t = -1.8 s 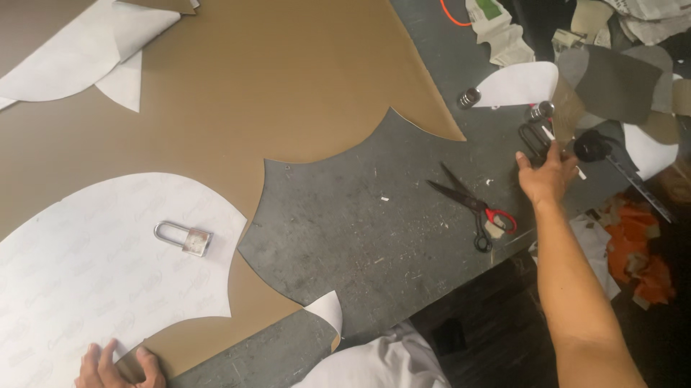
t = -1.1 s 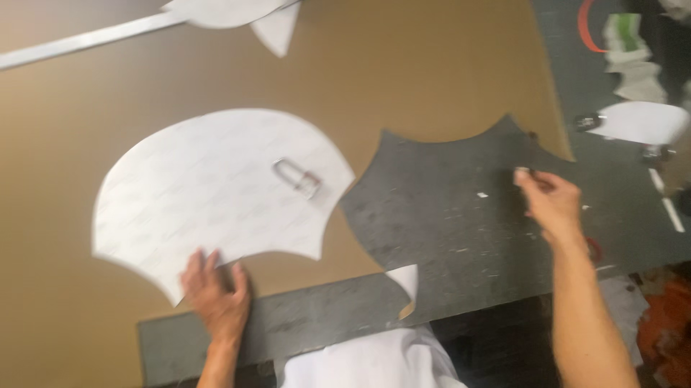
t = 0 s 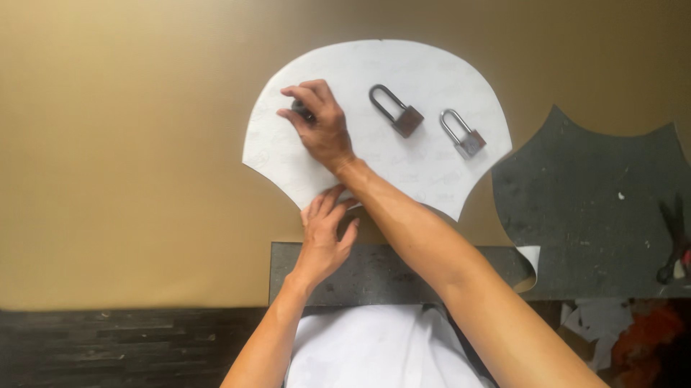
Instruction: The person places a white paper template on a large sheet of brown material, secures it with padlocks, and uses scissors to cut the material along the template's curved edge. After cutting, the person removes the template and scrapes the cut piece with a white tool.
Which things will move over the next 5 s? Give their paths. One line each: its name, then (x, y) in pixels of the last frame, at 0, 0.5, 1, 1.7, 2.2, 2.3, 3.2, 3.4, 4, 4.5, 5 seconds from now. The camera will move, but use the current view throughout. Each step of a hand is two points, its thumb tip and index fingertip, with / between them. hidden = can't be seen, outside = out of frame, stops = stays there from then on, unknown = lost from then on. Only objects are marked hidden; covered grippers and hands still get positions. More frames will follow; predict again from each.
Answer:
red and black scissors: (677, 246) (677, 246) (660, 259) (645, 298) (448, 330) (442, 322) (435, 293) (438, 292) (438, 279) (438, 272) (437, 267)
black cylindrical metal socket: (303, 110) (329, 129) stops
left hand: (356, 224)/(356, 201) (352, 204)/(351, 182) (419, 153)/(426, 118) (454, 156)/(468, 127) (457, 201)/(497, 143) (450, 207)/(496, 142) (441, 213)/(494, 144) (441, 213)/(493, 143) (441, 213)/(493, 144) (452, 205)/(490, 147) (459, 194)/(492, 151)
right hand: (283, 114)/(286, 96) (531, 160)/(550, 144) (637, 273)/(661, 268) (640, 300)/(645, 294) (441, 372)/(438, 355) (431, 359)/(429, 344) (409, 329)/(420, 318) (415, 326)/(421, 317) (411, 307)/(422, 304) (413, 295)/(423, 296) (410, 288)/(417, 289)

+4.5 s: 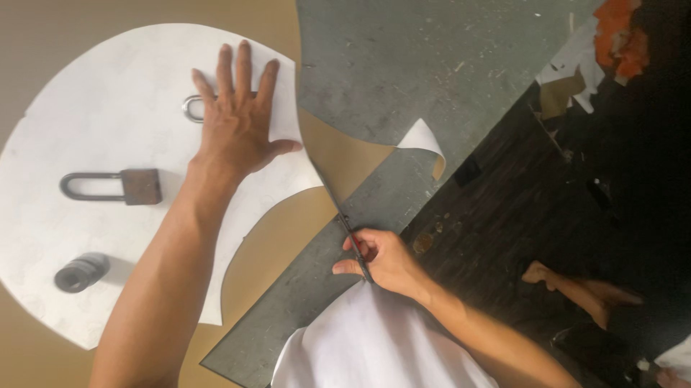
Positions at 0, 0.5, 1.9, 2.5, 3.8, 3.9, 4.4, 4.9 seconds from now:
red and black scissors: (345, 224) (338, 222) (327, 220) (312, 209) (298, 193) (294, 192) (295, 192) (287, 186)
left hand: (301, 155)/(273, 63) (298, 137)/(279, 64) (297, 135)/(277, 61) (287, 112)/(281, 64) (280, 94)/(285, 74) stops
right hand: (337, 272)/(350, 257) (329, 270)/(340, 257) (317, 267)/(327, 255) (297, 253)/(305, 249) (286, 242)/(297, 238) (285, 241)/(296, 235) (284, 240)/(298, 235) (281, 228)/(294, 224)

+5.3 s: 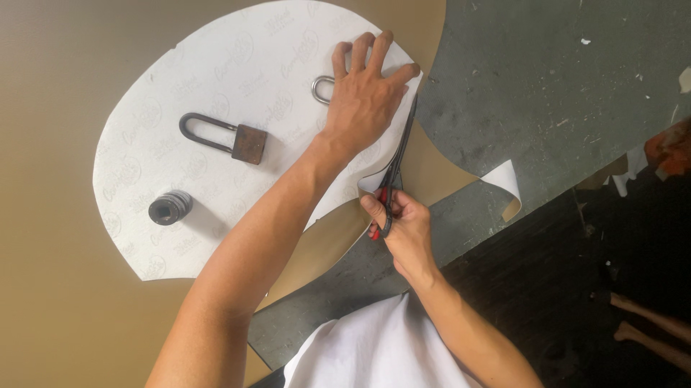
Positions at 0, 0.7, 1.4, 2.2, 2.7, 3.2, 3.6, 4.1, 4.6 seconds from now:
red and black scissors: (396, 167) (397, 161) (400, 149) (421, 186) (453, 216) (459, 205) (467, 203) (467, 199) (457, 199)
left hand: (400, 89)/(415, 72) (397, 86)/(413, 72) (390, 86)/(413, 71) (365, 136)/(367, 113) (386, 217)/(370, 194) (395, 217)/(377, 194) (397, 217)/(378, 194) (398, 216)/(379, 194) (398, 216)/(354, 195)
right hand: (365, 200)/(370, 201) (367, 190)/(369, 193) (368, 178)/(371, 184) (431, 228)/(421, 224) (484, 259)/(475, 244) (493, 248)/(490, 224) (495, 245)/(496, 222) (497, 244)/(498, 217) (491, 241)/(490, 218)

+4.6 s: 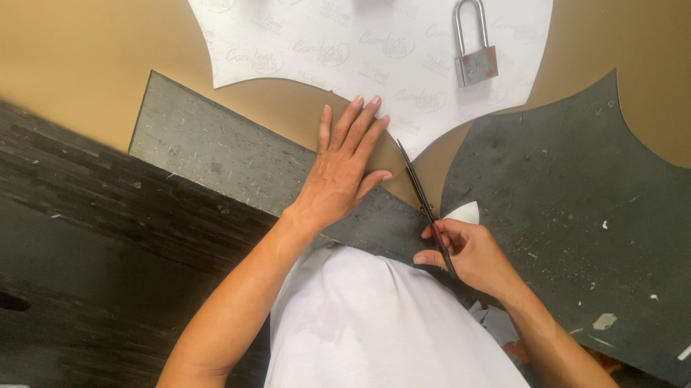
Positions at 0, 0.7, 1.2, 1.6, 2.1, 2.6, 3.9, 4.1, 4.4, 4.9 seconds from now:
red and black scissors: (429, 213) (432, 194) (432, 179) (431, 163) (421, 143) (423, 140) (443, 122) (450, 111) (460, 98) (458, 106)
left hand: (391, 176)/(390, 120) (394, 179)/(380, 110) (396, 184)/(357, 101) (398, 184)/(347, 97) (401, 185)/(335, 97) (402, 181)/(333, 96) (360, 141)/(335, 94) stops
right hand: (419, 263)/(430, 248) (430, 249)/(437, 233) (439, 231)/(442, 217) (442, 215)/(444, 199) (441, 197)/(445, 181) (442, 192)/(447, 175) (472, 165)/(470, 151) (486, 152)/(487, 132) (503, 139)/(504, 116) (496, 149)/(499, 123)

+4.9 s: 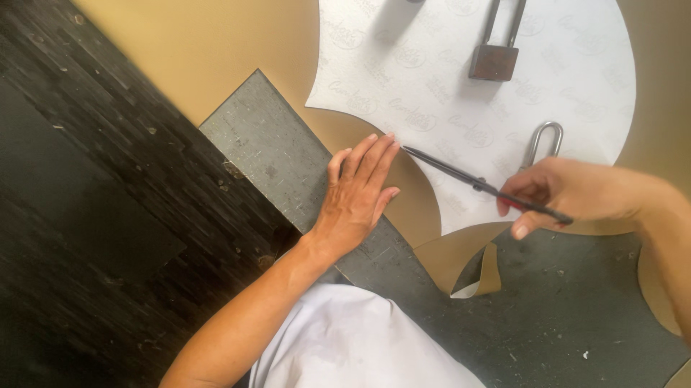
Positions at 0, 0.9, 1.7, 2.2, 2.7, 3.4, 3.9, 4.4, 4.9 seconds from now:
red and black scissors: (483, 186) (454, 194) (432, 165) (432, 148) (421, 131) (396, 117) (389, 116) (449, 197) (465, 278)
half-moon brown offcut: (415, 207) (413, 204) (409, 193) (412, 188) (413, 178) (407, 167) (412, 172) (400, 232) (436, 244)
brown scrap with curled white tip: (452, 259) (452, 259) (452, 259) (452, 259) (452, 259) (452, 259) (452, 259) (452, 259) (502, 291)
left hand: (394, 190)/(395, 143) (396, 188)/(390, 156) (398, 192)/(391, 187) (399, 190)/(394, 185) (400, 189)/(395, 185) (400, 191)/(397, 188) (402, 196)/(403, 190) (396, 282)/(400, 271) (420, 164)/(439, 164)
right hand: (507, 237)/(510, 213) (460, 243)/(472, 233) (449, 218)/(452, 203) (445, 199)/(458, 180) (441, 184)/(454, 163) (423, 169)/(436, 145) (419, 165)/(429, 139) (440, 242)/(460, 214) (427, 281)/(473, 285)

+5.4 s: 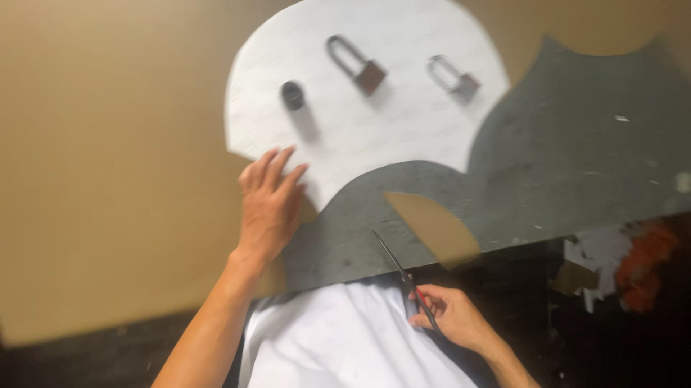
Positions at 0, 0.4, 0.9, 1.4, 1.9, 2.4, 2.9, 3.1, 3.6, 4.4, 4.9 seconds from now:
red and black scissors: (407, 280) (373, 267) (361, 260) (357, 266) (348, 263) (341, 249) (342, 241) (344, 241) (338, 223) (326, 209) (313, 197)
left hand: (301, 190)/(305, 168) (294, 209)/(303, 179) (289, 214)/(297, 183) (293, 221)/(302, 194) (292, 225)/(301, 196) (289, 228)/(287, 179) (299, 235)/(290, 183) (301, 236)/(287, 178) (307, 236)/(270, 164) (307, 237)/(251, 158) (314, 235)/(228, 171)
right hand: (410, 321)/(415, 300) (378, 310)/(378, 293) (364, 303)/(364, 286) (356, 308)/(360, 289) (343, 305)/(351, 289) (338, 294)/(345, 280) (342, 289)/(351, 273) (345, 286)/(354, 269) (346, 271)/(354, 254) (335, 253)/(344, 237) (329, 243)/(338, 228)

